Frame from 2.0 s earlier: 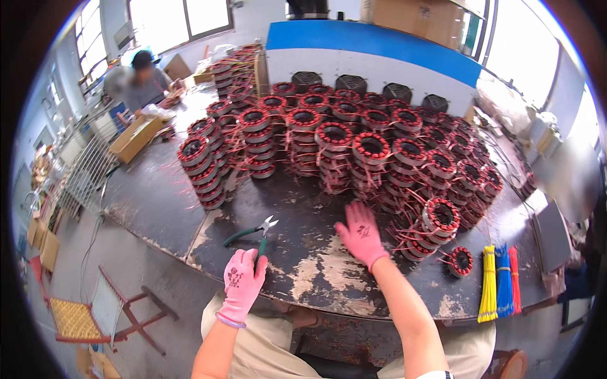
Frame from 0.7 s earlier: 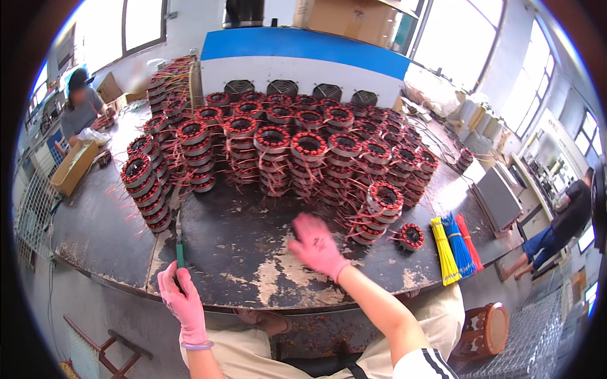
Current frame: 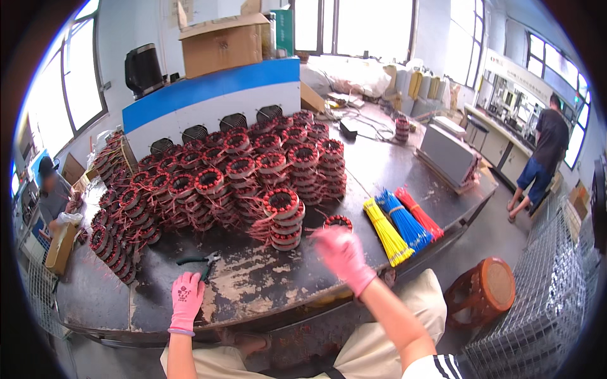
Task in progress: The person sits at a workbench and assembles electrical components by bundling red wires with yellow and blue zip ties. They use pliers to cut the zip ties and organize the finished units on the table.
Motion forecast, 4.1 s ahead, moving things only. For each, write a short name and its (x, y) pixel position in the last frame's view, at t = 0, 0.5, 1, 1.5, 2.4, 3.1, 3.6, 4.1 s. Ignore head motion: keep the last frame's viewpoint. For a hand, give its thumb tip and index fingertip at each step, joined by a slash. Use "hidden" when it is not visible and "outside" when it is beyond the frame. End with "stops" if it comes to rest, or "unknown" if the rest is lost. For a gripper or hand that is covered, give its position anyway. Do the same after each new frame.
red wound stator ring: (338, 225) (308, 274) (282, 279) (279, 277) (279, 280) (289, 284) (294, 283) (298, 285)
single yellow wire: hidden hidden hidden hidden hidden (396, 245) (325, 247) (265, 296)
left hand: (203, 284)/(200, 277) (305, 302)/(300, 280) (286, 307)/(284, 289) (289, 297)/(284, 283) (285, 305)/(282, 284) (297, 303)/(298, 284) (309, 311)/(304, 297) (275, 301)/(279, 287)
right hand: (311, 253)/(312, 242) (301, 297)/(303, 286) (313, 367)/(319, 370) (323, 323)/(328, 318) (348, 298)/(353, 290) (410, 251)/(415, 252) (372, 299)/(370, 293) (479, 266)/(481, 275)

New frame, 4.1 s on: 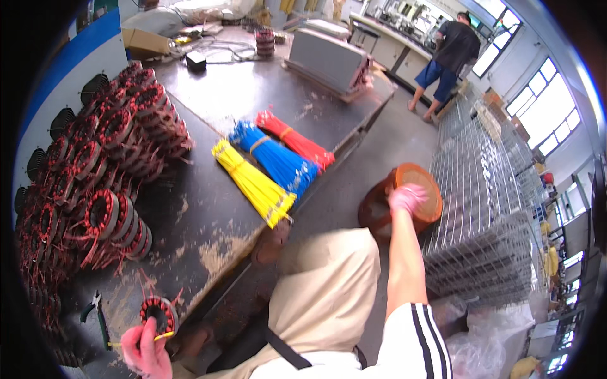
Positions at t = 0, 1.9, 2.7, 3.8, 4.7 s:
red wound stator ring: (158, 316) (161, 319) (156, 325) hidden (133, 320)
single yellow wire: (142, 340) (147, 326) (150, 322) (145, 332) (150, 331)
left hand: (155, 337)/(146, 323) (158, 297)/(152, 291) (155, 299)/(148, 289) (172, 305)/(167, 296) (179, 303)/(175, 296)

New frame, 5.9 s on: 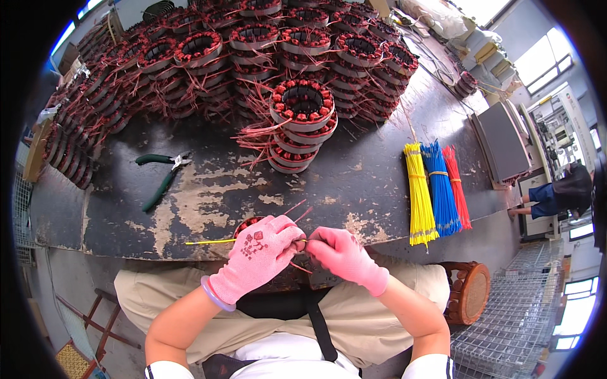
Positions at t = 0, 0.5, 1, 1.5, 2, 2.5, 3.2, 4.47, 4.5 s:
red wound stator ring: (247, 227) (247, 227) (247, 227) (247, 227) (247, 227) (247, 227) (247, 227) (275, 245) (275, 245)
single yellow wire: (232, 241) (233, 239) (233, 240) (224, 236) (224, 235) (225, 236) (227, 234) (250, 233) (250, 234)
left hand: (294, 246)/(298, 237) (296, 248)/(297, 240) (295, 250)/(298, 242) (283, 245)/(287, 239) (283, 246)/(288, 240) (287, 248)/(288, 240) (289, 247)/(287, 239) (276, 224)/(281, 209) (276, 224)/(281, 209)
right hand: (309, 246)/(310, 242) (307, 238)/(305, 247) (314, 246)/(309, 250) (303, 251)/(306, 238) (302, 251)/(307, 232) (306, 252)/(311, 243) (308, 251)/(296, 236) (452, 217)/(455, 220) (451, 216)/(454, 219)

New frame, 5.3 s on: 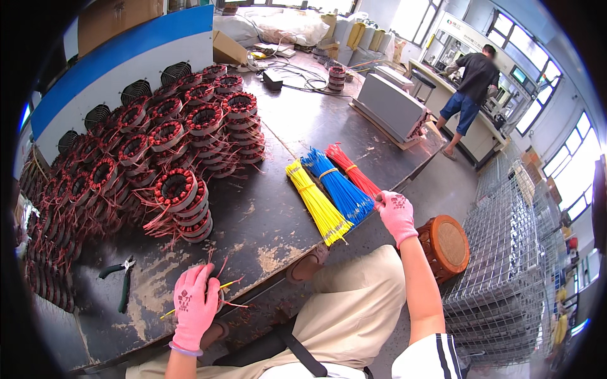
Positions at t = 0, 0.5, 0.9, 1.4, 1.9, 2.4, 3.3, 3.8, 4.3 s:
red wound stator ring: (217, 298) (216, 299) hidden hidden hidden (188, 288) stops
single yellow wire: (197, 298) (196, 299) (176, 304) stops
single blue wire: hidden (375, 188) (369, 191) (361, 195) (355, 198) (174, 305) (211, 266) (203, 267) (205, 267)
left hand: (213, 283)/(210, 269) (214, 282)/(206, 265) (252, 296)/(226, 273) (244, 307)/(221, 279) (242, 306)/(221, 280) (239, 303)/(238, 291) (208, 279)/(209, 261) (199, 279)/(202, 264) (204, 275)/(206, 261)
right hand: (375, 201)/(378, 199) (399, 208)/(402, 209) (370, 207)/(370, 208) (367, 204)/(369, 202) (380, 213)/(382, 210) (266, 293)/(261, 283) (241, 330)/(250, 316) (221, 345)/(221, 329) (247, 263)/(247, 260)

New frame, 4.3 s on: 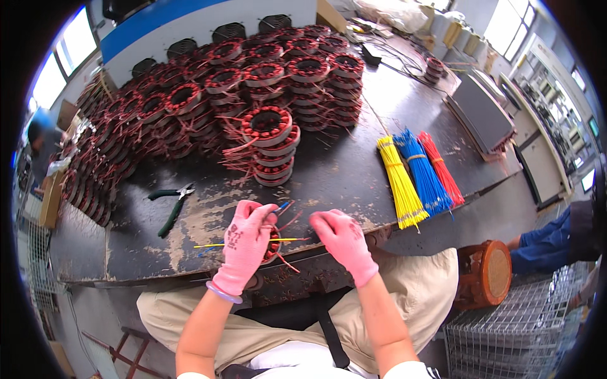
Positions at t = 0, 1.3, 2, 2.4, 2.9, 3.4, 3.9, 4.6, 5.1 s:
single blue wire: (269, 214) (225, 239) (230, 243) (233, 244) (232, 243) (232, 243) (235, 243) (240, 242) (234, 242)
left hand: (266, 221)/(273, 208) (286, 238)/(281, 230) (290, 243)/(290, 235) (290, 245)/(290, 237) (292, 244)/(291, 235) (291, 244)/(291, 238) (293, 246)/(293, 238) (298, 251)/(296, 243) (293, 249)/(293, 241)
right hand: (316, 221)/(315, 218) (299, 232)/(294, 224) (304, 233)/(304, 217) (304, 242)/(301, 232) (302, 243)/(299, 232) (305, 243)/(302, 230) (303, 245)/(306, 239) (315, 245)/(316, 254) (306, 248)/(304, 238)

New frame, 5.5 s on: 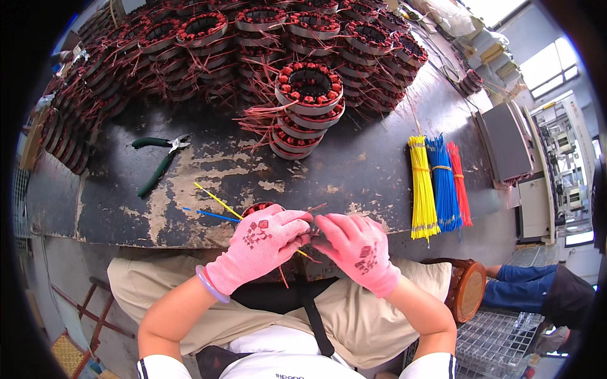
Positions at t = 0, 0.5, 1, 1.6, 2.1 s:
red wound stator ring: (259, 209) (259, 209) (259, 209) (259, 209) (287, 238)
single yellow wire: (239, 217) (239, 217) (239, 217) (239, 217) (286, 240)
single blue wire: (235, 221) (235, 220) (238, 220) (247, 226) (280, 227)
left hand: (303, 240)/(304, 231) (303, 240)/(305, 230) (304, 240)/(305, 231) (278, 227)/(293, 214) (279, 218)/(291, 202)
right hand: (318, 235)/(324, 225) (322, 245)/(323, 232) (323, 240)/(328, 227) (321, 242)/(305, 229) (393, 225)/(397, 214)

